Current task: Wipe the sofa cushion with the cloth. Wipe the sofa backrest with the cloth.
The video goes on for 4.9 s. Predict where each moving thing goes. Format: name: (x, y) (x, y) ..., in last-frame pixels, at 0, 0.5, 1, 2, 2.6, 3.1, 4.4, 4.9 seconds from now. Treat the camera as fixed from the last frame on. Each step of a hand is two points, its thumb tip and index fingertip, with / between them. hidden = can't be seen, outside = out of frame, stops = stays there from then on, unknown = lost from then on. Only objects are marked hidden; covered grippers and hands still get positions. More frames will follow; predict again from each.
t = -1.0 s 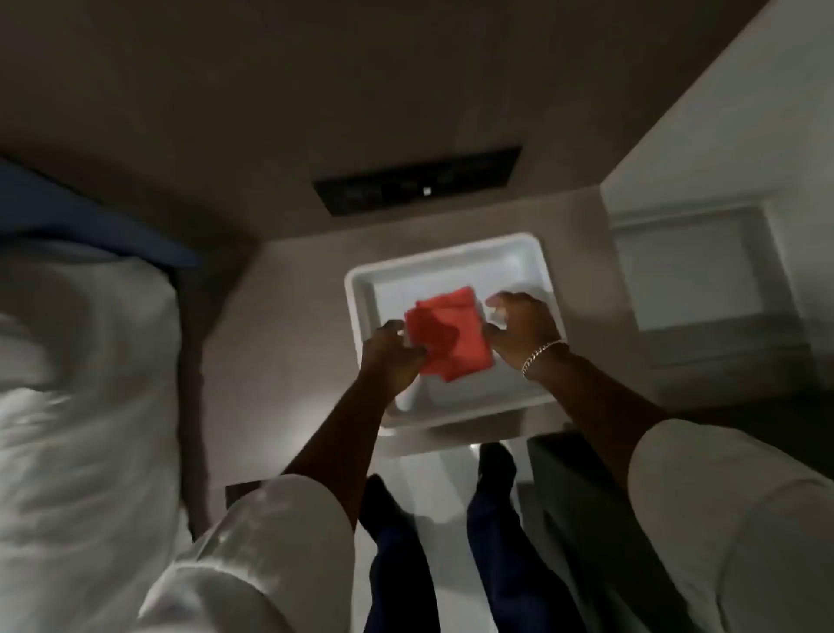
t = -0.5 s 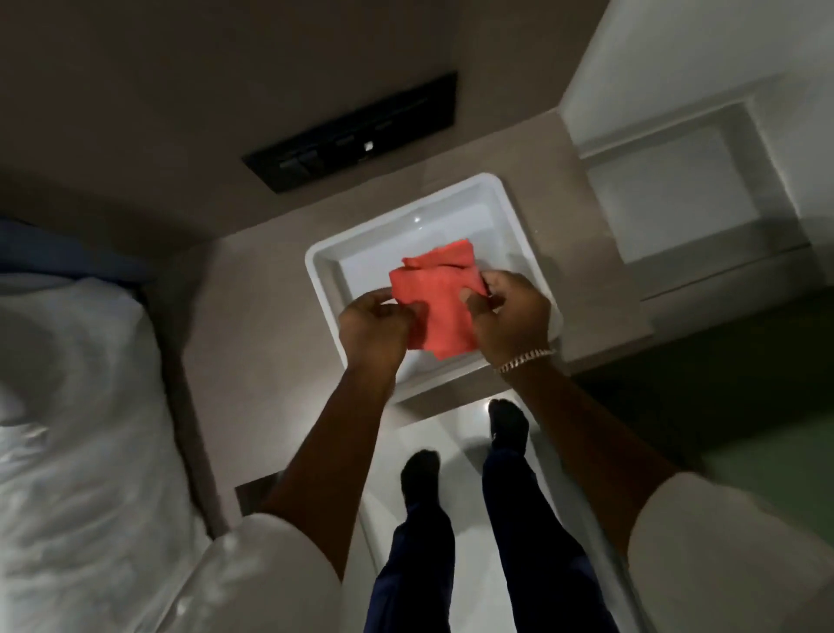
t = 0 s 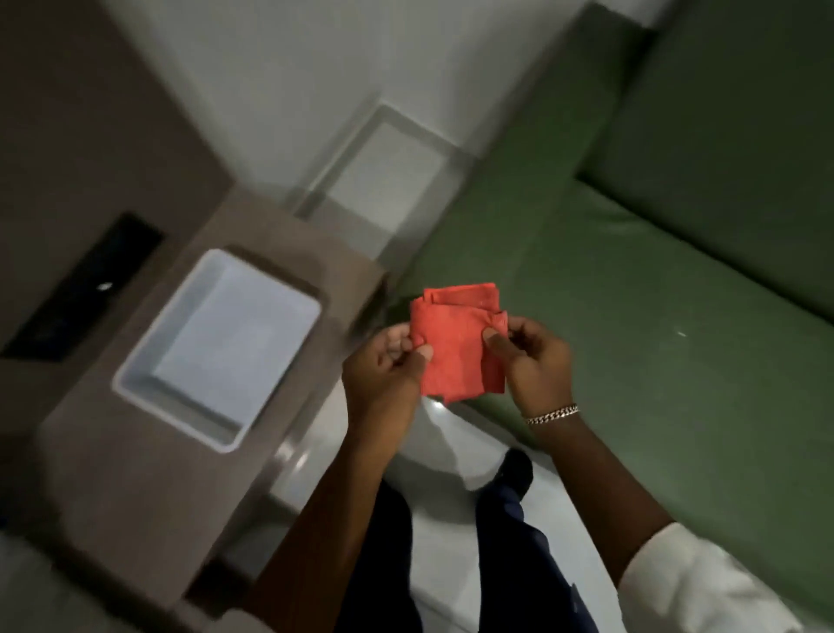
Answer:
folded red cloth: (459, 342) (656, 394) (729, 382) (758, 302) (746, 418) outside outside outside
left hand: (428, 352)/(424, 335) (624, 389)/(625, 374) (610, 343)/(613, 300) (610, 304)/(626, 266) (640, 347)/(636, 306) (827, 452)/(829, 407) outside outside
right hand: (488, 335)/(488, 328) (681, 400)/(682, 396) (707, 374)/(729, 369) (731, 281)/(755, 283) (721, 430)/(730, 407) outside outside outside

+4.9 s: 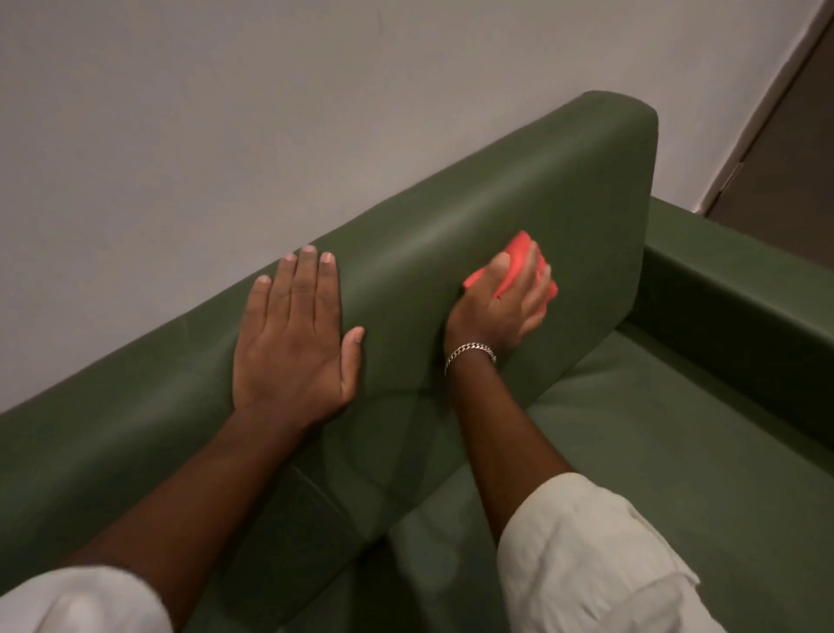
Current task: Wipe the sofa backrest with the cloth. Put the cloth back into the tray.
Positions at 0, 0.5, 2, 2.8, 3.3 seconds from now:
folded red cloth: (512, 271) (307, 401) outside hidden hidden
left hand: (351, 327)/(316, 258) (154, 441)/(182, 351) outside unknown
right hand: (504, 260)/(530, 249) (252, 413)/(297, 354) outside unknown

